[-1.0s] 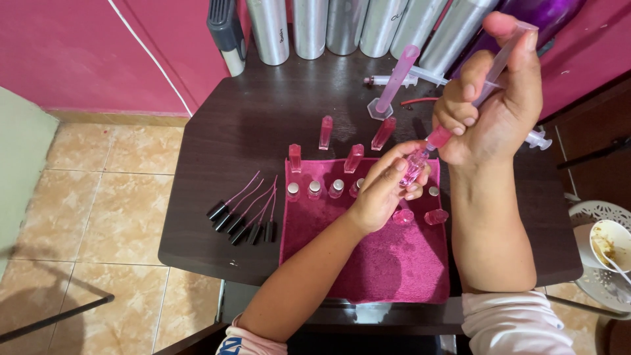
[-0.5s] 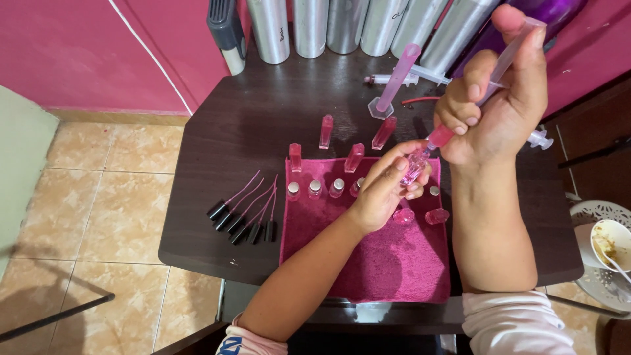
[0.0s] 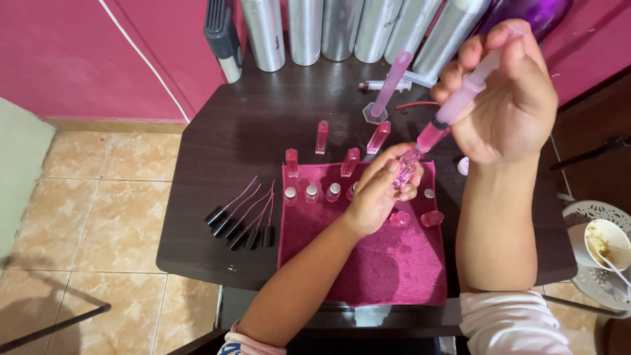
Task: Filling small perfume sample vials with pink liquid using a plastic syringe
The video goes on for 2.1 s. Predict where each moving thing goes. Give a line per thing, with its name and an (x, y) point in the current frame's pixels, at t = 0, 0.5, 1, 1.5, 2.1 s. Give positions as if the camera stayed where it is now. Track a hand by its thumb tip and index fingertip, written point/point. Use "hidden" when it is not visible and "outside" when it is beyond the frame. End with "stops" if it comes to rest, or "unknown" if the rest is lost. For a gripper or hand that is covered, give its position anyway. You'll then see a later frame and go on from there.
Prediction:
large plastic syringe with pink liquid: (466, 92) (479, 96) (473, 95) (473, 94) (479, 88)
left hand: (395, 165)/(418, 150) (398, 166)/(421, 153) (398, 166)/(422, 154) (366, 162)/(419, 150) (371, 165)/(421, 149)
right hand: (513, 45)/(493, 46) (533, 50)/(507, 57) (533, 46)/(496, 30) (534, 44)/(496, 22) (548, 39)/(512, 15)

